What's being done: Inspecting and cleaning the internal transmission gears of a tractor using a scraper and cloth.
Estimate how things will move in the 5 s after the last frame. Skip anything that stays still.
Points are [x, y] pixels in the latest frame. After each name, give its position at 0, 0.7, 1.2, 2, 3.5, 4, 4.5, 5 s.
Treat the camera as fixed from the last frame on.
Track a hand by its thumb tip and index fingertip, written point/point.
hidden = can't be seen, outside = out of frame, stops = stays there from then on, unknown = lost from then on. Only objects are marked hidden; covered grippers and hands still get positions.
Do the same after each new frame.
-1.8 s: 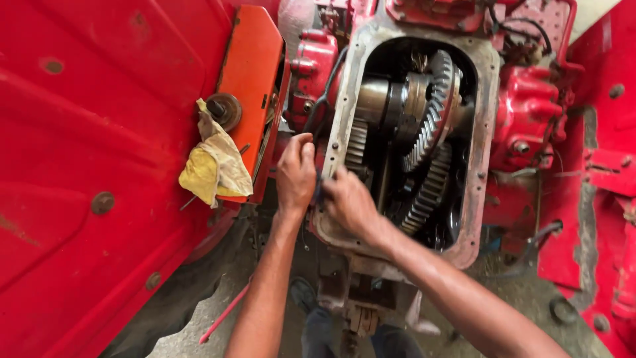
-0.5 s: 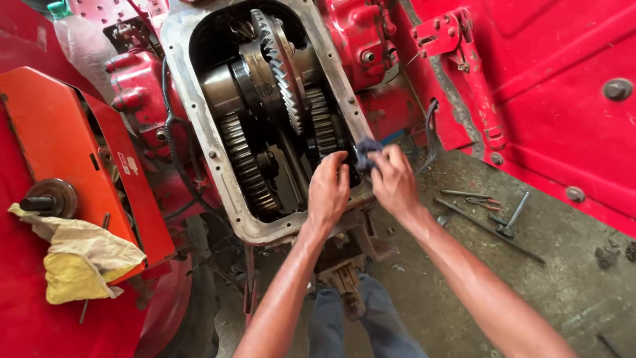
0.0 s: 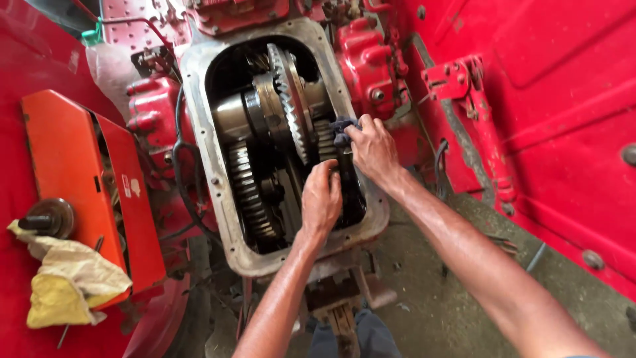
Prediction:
dark blue rag: [344, 130] [315, 57] outside [275, 37] [342, 78] [341, 133] [338, 135] [412, 225]
left hand: [335, 173]/[334, 162] [308, 57]/[294, 35] [301, 58]/[286, 36] [300, 62]/[284, 39] [295, 56]/[282, 37] [294, 60]/[283, 40] [296, 59]/[284, 40] [318, 122]/[307, 103]
right hand: [352, 142]/[346, 132] [321, 69]/[316, 61] outside [284, 38]/[277, 27] [340, 87]/[357, 88] [347, 156]/[332, 142] [359, 145]/[346, 129] [420, 219]/[409, 209]

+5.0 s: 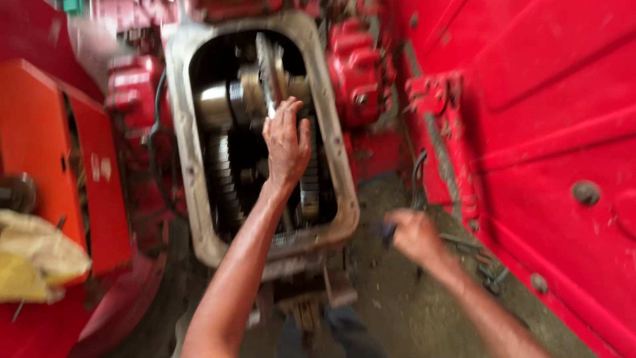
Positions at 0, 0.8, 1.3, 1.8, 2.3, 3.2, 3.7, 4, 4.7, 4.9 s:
dark blue rag: [389, 233] [203, 225] [169, 181] [166, 144] outside [235, 12] [224, 21] outside [301, 74] [313, 124]
left hand: [303, 119]/[294, 98] [139, 242]/[141, 229] [115, 198]/[120, 186] [127, 136]/[125, 124] [167, 77]/[138, 56] [177, 81]/[145, 58] [180, 63]/[146, 39] [182, 58]/[147, 33] [171, 61]/[138, 41] [193, 119]/[174, 96]
right hand: [397, 228]/[388, 217] [206, 242]/[197, 227] [168, 201]/[155, 201] [171, 148]/[160, 139] outside [243, 13]/[233, 10] [236, 20]/[221, 19] outside [312, 102]/[294, 83] [328, 143]/[310, 127]

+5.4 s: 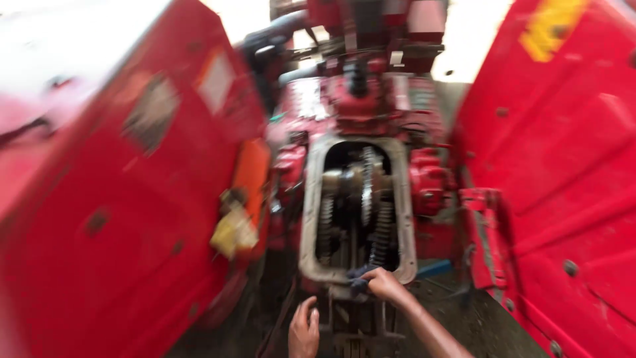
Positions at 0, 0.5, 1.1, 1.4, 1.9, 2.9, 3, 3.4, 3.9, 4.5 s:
dark blue rag: [361, 277] [285, 313] hidden hidden hidden hidden hidden hidden hidden hidden
yellow cloth: [234, 230] [234, 230] [234, 230] [234, 230] [242, 222] [290, 330] [258, 356] [277, 338] [322, 316] [308, 294]
thin metal scraper rod: hidden hidden hidden hidden hidden hidden [269, 305] [305, 289] [343, 264] [399, 223]
left hand: [314, 312]/[312, 298] outside/[252, 344] [182, 344]/[194, 326] [227, 266]/[219, 250] [241, 237]/[239, 225] [254, 329]/[274, 319] [242, 310]/[267, 291] outside/[292, 335] [324, 316]/[340, 304] [316, 284]/[312, 285]
right hand: [369, 287]/[359, 282] [307, 304]/[298, 295] [264, 312]/[247, 307] [296, 304]/[281, 300] [331, 280]/[320, 279] [298, 308]/[288, 308] [256, 353]/[251, 355] [273, 319]/[287, 329] [329, 309]/[325, 299] [385, 228]/[373, 230]

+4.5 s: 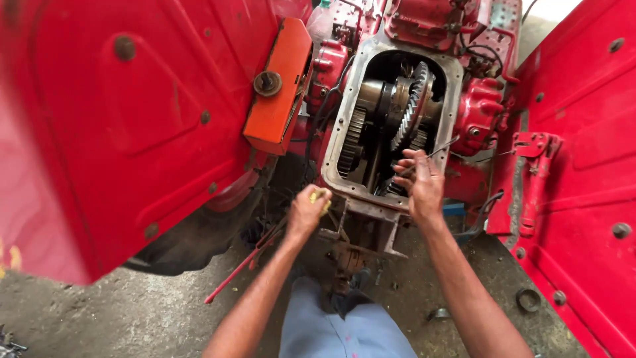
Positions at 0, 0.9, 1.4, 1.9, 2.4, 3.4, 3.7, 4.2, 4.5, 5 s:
yellow cloth: [320, 201] [333, 139] stops
thin metal scraper rod: [429, 156] [337, 154] [339, 150] [350, 144] [359, 134] [351, 148] [354, 152] [352, 154] stops
left hand: [331, 193]/[325, 193] [323, 142]/[324, 141] [323, 142]/[325, 140] stops
right hand: [423, 154]/[407, 154] [330, 156]/[330, 157] [331, 151]/[330, 151] [341, 147]/[337, 149] [352, 134]/[345, 138] [342, 149]/[336, 153] [345, 152]/[340, 154] [339, 156]/[334, 157] [343, 156]/[338, 155] [344, 156]/[339, 156]

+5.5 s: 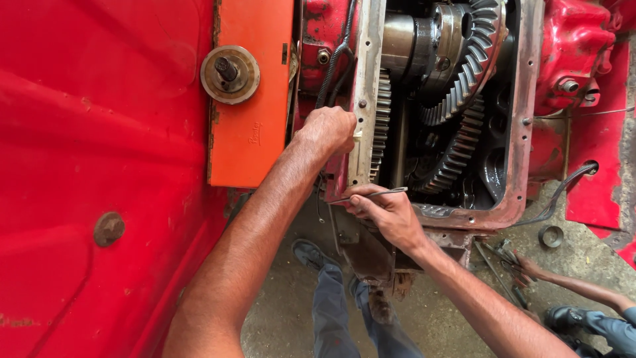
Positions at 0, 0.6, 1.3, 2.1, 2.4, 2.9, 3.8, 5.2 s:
thin metal scraper rod: [370, 195] [377, 191] [391, 186] [412, 138] [421, 117] hidden hidden hidden
left hand: [339, 139]/[340, 135] [341, 141]/[342, 135] [339, 140]/[339, 133] [343, 140]/[343, 134] [344, 142]/[342, 135] [353, 133]/[351, 125] [350, 127]/[348, 117] unknown
right hand: [357, 198]/[346, 193] [364, 193]/[355, 189] [375, 188]/[365, 183] [354, 183]/[353, 174] [399, 121]/[390, 117] [389, 98]/[386, 97] [393, 125]/[390, 123] unknown

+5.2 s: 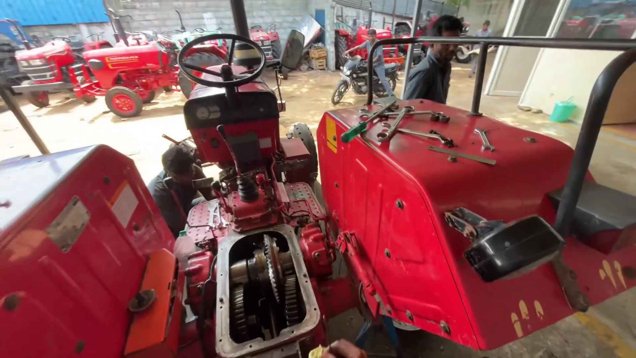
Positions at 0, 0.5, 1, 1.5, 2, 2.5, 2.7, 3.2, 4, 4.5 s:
yellow cloth: hidden hidden outside outside [290, 300] outside outside [269, 337] [270, 338] [276, 340]
thin metal scraper rod: hidden [313, 332] outside [329, 349] [359, 263] [325, 310] [306, 315] [288, 324] [293, 324] [298, 314]

